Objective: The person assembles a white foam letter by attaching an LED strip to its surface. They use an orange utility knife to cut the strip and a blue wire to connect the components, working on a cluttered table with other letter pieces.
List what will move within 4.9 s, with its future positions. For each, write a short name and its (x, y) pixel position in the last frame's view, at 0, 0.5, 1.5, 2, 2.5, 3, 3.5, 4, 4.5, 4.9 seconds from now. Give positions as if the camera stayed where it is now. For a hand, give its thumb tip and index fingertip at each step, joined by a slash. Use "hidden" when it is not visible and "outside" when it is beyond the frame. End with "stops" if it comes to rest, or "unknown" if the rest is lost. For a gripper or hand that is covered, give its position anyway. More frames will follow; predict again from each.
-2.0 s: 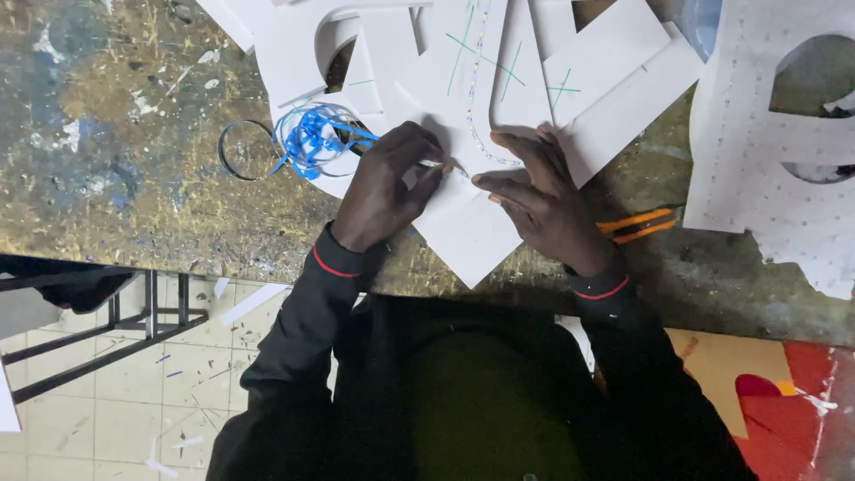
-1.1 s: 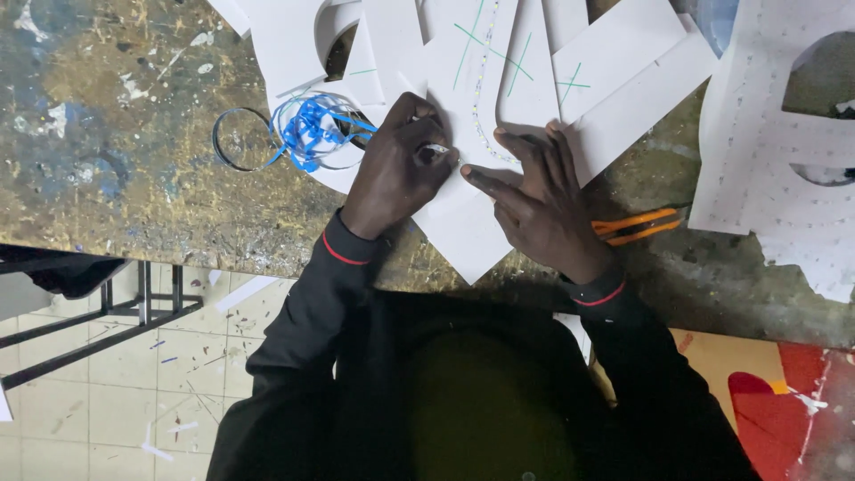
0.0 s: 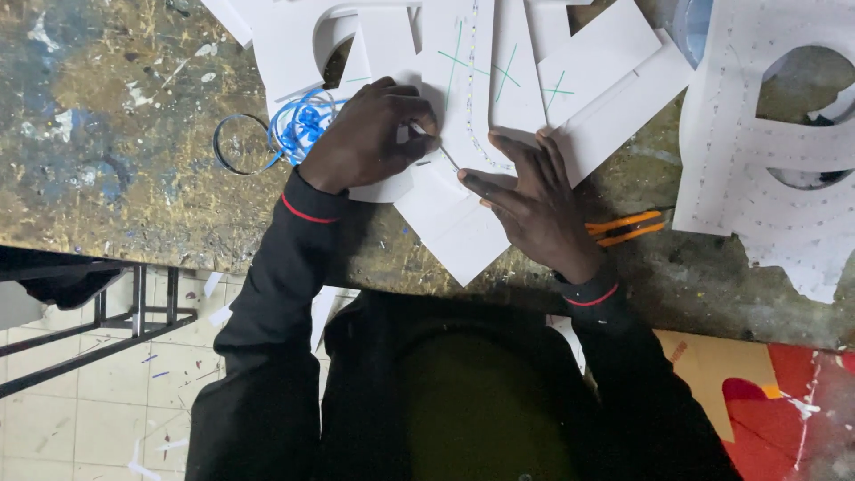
white foam letter t: (465, 77) (461, 77) (457, 79) (452, 115) (434, 133) (444, 133) (430, 125) (428, 123) (419, 126) (400, 102)
LED strip with blue backing: (302, 130) (298, 127) (297, 125) (319, 166) (318, 159) (316, 153) (333, 192) stops
left hand: (438, 141)/(428, 139) (435, 139)/(431, 135) (424, 126)/(430, 119) (408, 119)/(414, 122) unknown
right hand: (491, 192)/(460, 171) (464, 197)/(453, 168) (438, 178)/(434, 145) (478, 226)/(467, 196) (500, 228)/(486, 198) (466, 218)/(473, 179) (465, 212)/(459, 181) (463, 208)/(461, 186) (435, 205)/(446, 168) (387, 179)/(387, 120)

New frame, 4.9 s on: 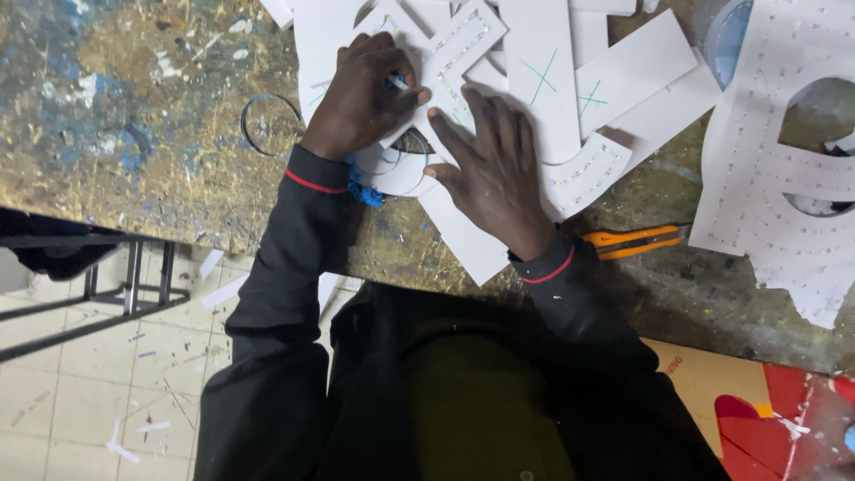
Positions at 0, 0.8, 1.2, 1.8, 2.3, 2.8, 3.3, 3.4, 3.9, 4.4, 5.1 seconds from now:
orange utility knife: (635, 240) (635, 240) (644, 241) (701, 193) (602, 165) (603, 149) (597, 150) (594, 150) (591, 146) (582, 153) (648, 189)
white foam letter t: (450, 96) (547, 116) (610, 107) (625, 104) (627, 94) (631, 80) (634, 79) (634, 79) (629, 80) (625, 89) (628, 89)
LED strip with blue backing: (366, 184) (370, 137) (412, 158) (410, 158) (395, 157) stops
left hand: (430, 98)/(409, 91) (478, 122)/(479, 115) (546, 130)/(540, 123) (566, 138)/(554, 121) (566, 120)/(562, 104) (567, 111)/(570, 102) (575, 116)/(574, 97) (577, 124)/(578, 92) (579, 173)/(573, 103) (573, 171)/(575, 103) (570, 171)/(575, 108)
right hand: (429, 172)/(434, 114) (572, 157)/(580, 130) (672, 211)/(687, 189) (646, 213)/(667, 218) (609, 193)/(613, 157) (600, 203)/(621, 148) (600, 198)/(620, 143) (602, 202)/(616, 145) (596, 187)/(598, 139) (589, 204)/(607, 146) (643, 208)/(684, 173)

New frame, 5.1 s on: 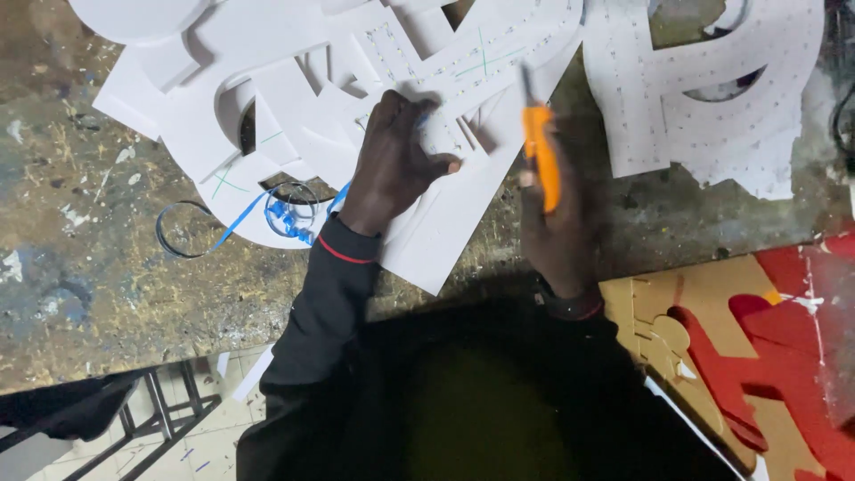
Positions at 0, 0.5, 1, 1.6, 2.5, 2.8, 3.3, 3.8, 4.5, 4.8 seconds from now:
orange utility knife: (540, 147) (533, 147) (540, 170) (540, 170) (540, 170) (540, 170) (540, 170) (540, 170) (555, 128) (594, 148)
white foam letter t: (472, 69) (471, 69) (442, 98) (682, 21) (670, 36) stops
LED strip with blue backing: (289, 216) (322, 241) (342, 266) (354, 268) (284, 234) (317, 239) (171, 202) (208, 222) (234, 191) (232, 190)
left hand: (460, 161)/(434, 105) (319, 142)/(307, 152) (320, 169)/(320, 176) (367, 163)/(366, 172) (408, 187)/(404, 169) (318, 167)/(320, 154) (186, 209)/(140, 149) (417, 192)/(418, 166) (327, 158)/(326, 120) (344, 174)/(330, 130)
right hand: (525, 174)/(543, 128) (512, 187)/(514, 143) (503, 98)/(459, 54) (654, 57)/(705, 31) (412, 181)/(410, 165) (452, 157)/(448, 148) (531, 89)/(520, 86) (428, 175)/(408, 182) (550, 160)/(561, 130) (609, 127)/(584, 134)

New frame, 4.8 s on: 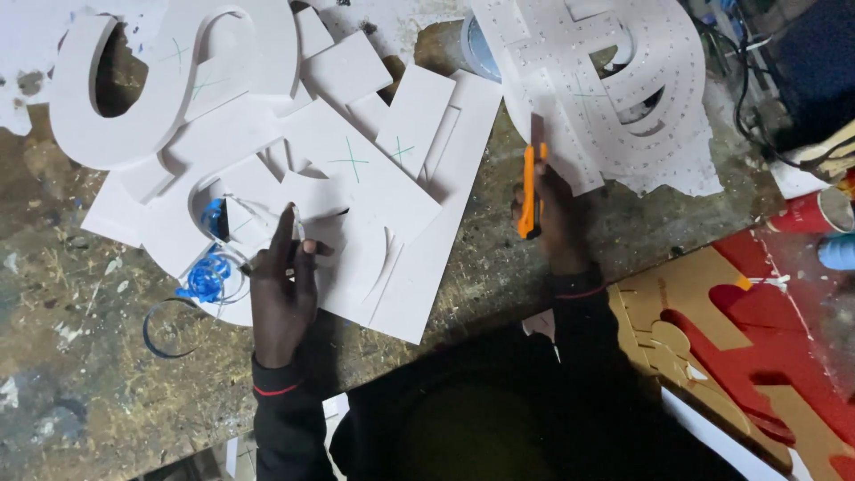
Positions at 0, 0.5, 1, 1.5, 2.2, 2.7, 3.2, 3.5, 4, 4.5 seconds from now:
orange utility knife: (530, 184) (560, 152) (597, 148) stops
white foam letter r: (350, 159) (350, 159) (350, 159) (360, 170) (353, 211) (341, 213) (362, 232) (365, 212) (381, 222) (365, 218)
LED strip with blue backing: (207, 277) (211, 279) (197, 277) (185, 281) (187, 285) stops
white foam rectangle with green X: (415, 120) (415, 120) (415, 120) (381, 105) (363, 92) stops
left hand: (307, 245)/(290, 210) (319, 246)/(333, 240) (332, 248)/(339, 237) (373, 255)/(378, 243) (262, 256)/(273, 245) (312, 257)/(319, 241) (331, 258)/(341, 248) (340, 259)/(345, 250) (355, 267)/(359, 243) (318, 202)/(313, 178)
right hand: (535, 165)/(519, 174) (549, 176)/(567, 131) (441, 205)/(452, 162) (396, 229)/(390, 172) (399, 212)/(350, 206) (373, 312)/(352, 271) (348, 242)/(333, 192) (409, 174)/(428, 124) (415, 155)/(412, 124) (354, 249)/(338, 202)

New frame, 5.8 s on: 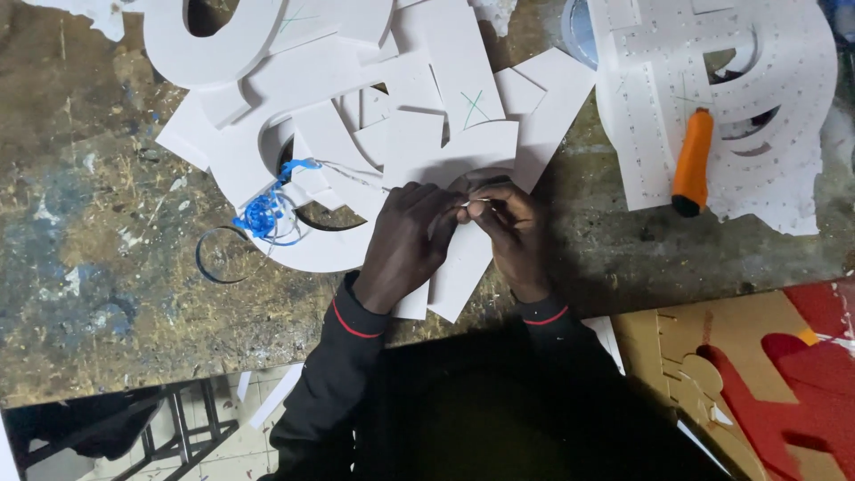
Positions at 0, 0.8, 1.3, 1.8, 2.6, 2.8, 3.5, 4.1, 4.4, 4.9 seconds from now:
white foam letter r: (417, 174) (417, 174) (417, 174) (417, 174) (417, 174) (417, 174) (417, 174) (417, 174) (417, 174) (416, 201)
left hand: (460, 211)/(466, 208) (498, 174)/(500, 154) (503, 178)/(506, 157) (503, 177)/(505, 157) (485, 158)/(482, 157) (488, 153)/(476, 156) (489, 156)/(477, 149) (427, 155)/(423, 154) (426, 168)/(429, 160) (428, 183)/(439, 175)
right hand: (473, 203)/(473, 193) (504, 131)/(509, 127) (503, 134)/(512, 126) (502, 126)/(505, 115) (506, 136)/(502, 130) (502, 144)/(502, 136) (500, 142)/(499, 136) (496, 151)/(471, 159) (492, 158)/(463, 159) (489, 164)/(459, 166)

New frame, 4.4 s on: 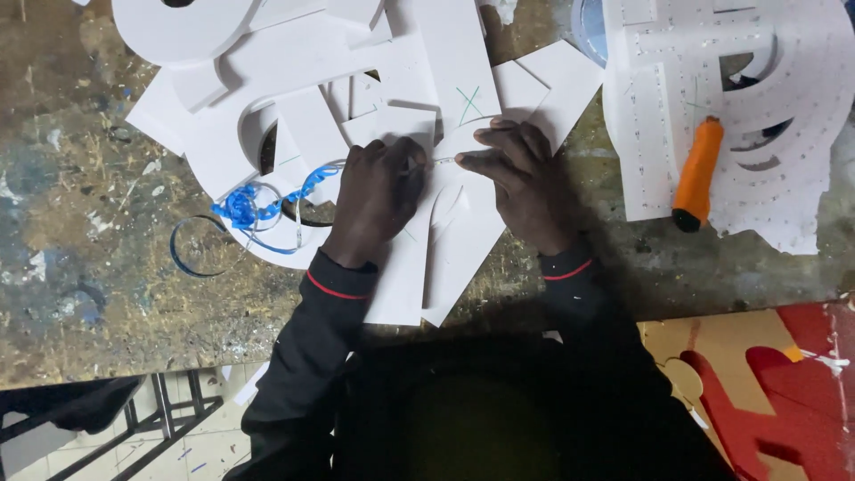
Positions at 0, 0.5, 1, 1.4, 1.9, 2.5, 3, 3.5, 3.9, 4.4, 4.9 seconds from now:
white foam letter r: (417, 214) (416, 221) (411, 227) (412, 159) (423, 153) (412, 158) (409, 161) (403, 159) (412, 159) (420, 160) (435, 161)
LED strip with blue backing: (247, 207) (242, 209) (238, 210) (235, 216) (238, 212) (240, 214) (231, 213) (232, 212) (238, 213) (259, 224) (261, 224)
left hand: (418, 171)/(422, 162) (419, 188)/(432, 180) (423, 190)/(431, 182) (409, 194)/(414, 184) (405, 174)/(416, 167) (395, 199)/(398, 193) (334, 214)/(336, 211) (324, 214)/(333, 211) (336, 223)/(340, 218) (354, 231)/(359, 224) (365, 226)/(369, 222)
right hand: (489, 162)/(458, 163) (486, 168)/(454, 169) (461, 181)/(444, 171) (456, 183)/(436, 167) (484, 187)/(450, 169) (461, 182)/(431, 173) (467, 182)/(428, 169) (447, 183)/(413, 175) (407, 213)/(372, 205) (417, 221)/(392, 212) (418, 232)/(408, 204)

